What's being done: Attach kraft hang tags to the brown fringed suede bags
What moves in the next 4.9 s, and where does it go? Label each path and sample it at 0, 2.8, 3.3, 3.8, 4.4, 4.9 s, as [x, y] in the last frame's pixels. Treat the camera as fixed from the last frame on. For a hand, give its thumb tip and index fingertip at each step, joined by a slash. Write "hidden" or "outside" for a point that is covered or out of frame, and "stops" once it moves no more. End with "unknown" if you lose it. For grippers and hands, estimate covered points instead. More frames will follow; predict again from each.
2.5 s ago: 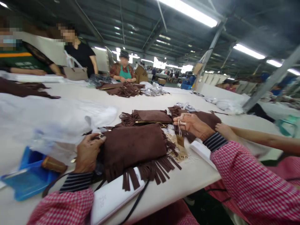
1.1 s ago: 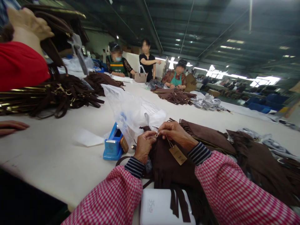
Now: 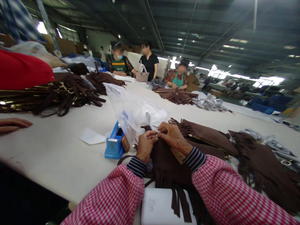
brown fringed suede bag: [172, 164] [168, 165] [167, 164] [165, 163] [174, 166] [171, 159]
kraft hang tag with string: [178, 156] [159, 145] [159, 146] [159, 147] [159, 145] [158, 135]

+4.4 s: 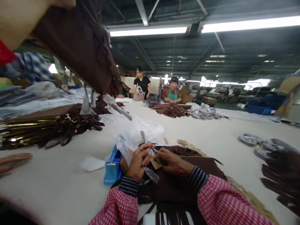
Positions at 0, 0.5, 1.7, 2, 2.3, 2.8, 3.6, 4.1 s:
brown fringed suede bag: [172, 185] [169, 177] [168, 170] [167, 174] [171, 181] [185, 181] [186, 167] hidden
kraft hang tag with string: [156, 163] [155, 153] [152, 156] [150, 151] [147, 146] [146, 178] [150, 176] hidden
left hand: [152, 150]/[152, 146] [149, 148]/[150, 143] [153, 150]/[153, 152] [150, 148]/[152, 152] [145, 144]/[146, 147] [145, 156]/[138, 148] [143, 183]/[143, 199] [143, 185]/[144, 199]
right hand: [166, 170]/[155, 163] [155, 148]/[157, 154] [150, 146]/[151, 150] [157, 147]/[157, 150] [161, 154]/[162, 156] [222, 167]/[220, 168] unknown

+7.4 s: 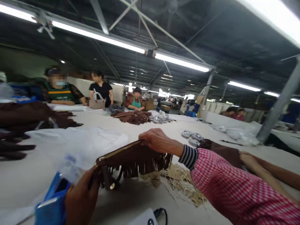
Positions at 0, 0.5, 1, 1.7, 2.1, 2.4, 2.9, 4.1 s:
brown fringed suede bag: [131, 159] [146, 162] [150, 169] [145, 173] [148, 179] [145, 183] [150, 178] [145, 184]
small clear plastic sleeve: hidden hidden hidden hidden hidden hidden [83, 192] outside
left hand: [99, 175]/[98, 166] [110, 177]/[108, 170] unknown
right hand: [143, 143]/[143, 143] [155, 143]/[155, 143] [152, 145]/[153, 146] [143, 157]/[147, 158] [144, 162]/[143, 162] [126, 168]/[123, 166] [119, 186]/[113, 189] [98, 223]/outside

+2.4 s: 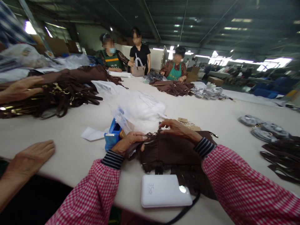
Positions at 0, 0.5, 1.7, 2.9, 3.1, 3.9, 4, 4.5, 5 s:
brown fringed suede bag: [180, 152] [188, 151] [187, 156] [175, 150] [176, 149] [181, 157] [181, 158] [187, 159] [184, 159]
small clear plastic sleeve: hidden [129, 137] [138, 169] [147, 140] [151, 139] [136, 148] [133, 153] [141, 157] [131, 148]
left hand: [147, 138]/[148, 141] [133, 130]/[138, 137] [135, 173]/[135, 182] [148, 138]/[147, 141] [152, 142]/[152, 143] [135, 151]/[135, 157] [133, 155]/[133, 160] [139, 159]/[137, 166] [133, 135]/[141, 134]
right hand: [162, 132]/[160, 129] [155, 144]/[150, 144] [140, 166]/[146, 174] [157, 126]/[158, 128] [156, 122]/[157, 125] [149, 141]/[150, 145] [149, 146]/[148, 148] [154, 152]/[152, 152] [151, 153]/[149, 156]

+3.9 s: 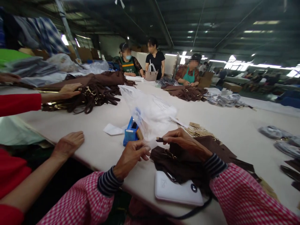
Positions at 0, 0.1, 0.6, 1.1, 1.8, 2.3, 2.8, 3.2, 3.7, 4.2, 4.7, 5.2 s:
brown fringed suede bag: [195, 157] [194, 158] [200, 159] [198, 159] [202, 160] [200, 157] [201, 157] [201, 157] [201, 157] [198, 156] [196, 156] [198, 159]
small clear plastic sleeve: [151, 145] [148, 149] [155, 154] [148, 144] [153, 140] [151, 145] [153, 145] [150, 156] [149, 153] [143, 148] [151, 143] [147, 153]
left hand: [150, 148]/[150, 153] [148, 150]/[147, 155] [154, 154]/[151, 161] [150, 133]/[156, 133] [152, 133]/[155, 135] [153, 138]/[154, 142] [157, 148]/[155, 150] [154, 149]/[151, 156] [151, 158]/[148, 163] [145, 151]/[144, 158] [154, 142]/[156, 143] [148, 155]/[148, 159]
right hand: [164, 140]/[164, 144] [164, 144]/[162, 146] [168, 150]/[166, 150] [166, 150]/[164, 153] [161, 148]/[165, 155] [162, 148]/[159, 147] [156, 143]/[156, 147] [154, 145]/[157, 150] [153, 144]/[159, 150] [156, 141]/[152, 141] [157, 141]/[155, 145] [163, 146]/[162, 151]

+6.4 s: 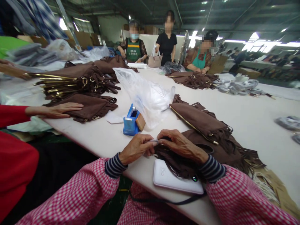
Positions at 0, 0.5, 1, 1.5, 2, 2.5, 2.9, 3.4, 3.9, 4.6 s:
brown fringed suede bag: [197, 154] [194, 155] [196, 159] [194, 158] [194, 158] [194, 160] [194, 160] [192, 159] [191, 158] [193, 155]
small clear plastic sleeve: [154, 142] [158, 139] [164, 138] [161, 139] [165, 138] [166, 137] [164, 138] [165, 135] [167, 135] [159, 135]
left hand: [159, 143]/[155, 150] [158, 140]/[154, 147] [169, 137]/[160, 145] [162, 147]/[166, 141] [169, 142]/[163, 145] [171, 143]/[163, 141] [172, 140]/[165, 140] [169, 138]/[161, 137] [169, 138]/[164, 140] [164, 135]/[161, 137]
right hand: [160, 141]/[158, 144] [167, 139]/[163, 137] [169, 142]/[168, 137] [171, 139]/[170, 142] [171, 139]/[170, 141] [171, 139]/[168, 141] [171, 142]/[168, 141] [167, 138]/[168, 139] [169, 139]/[168, 135] [164, 138]/[164, 137]

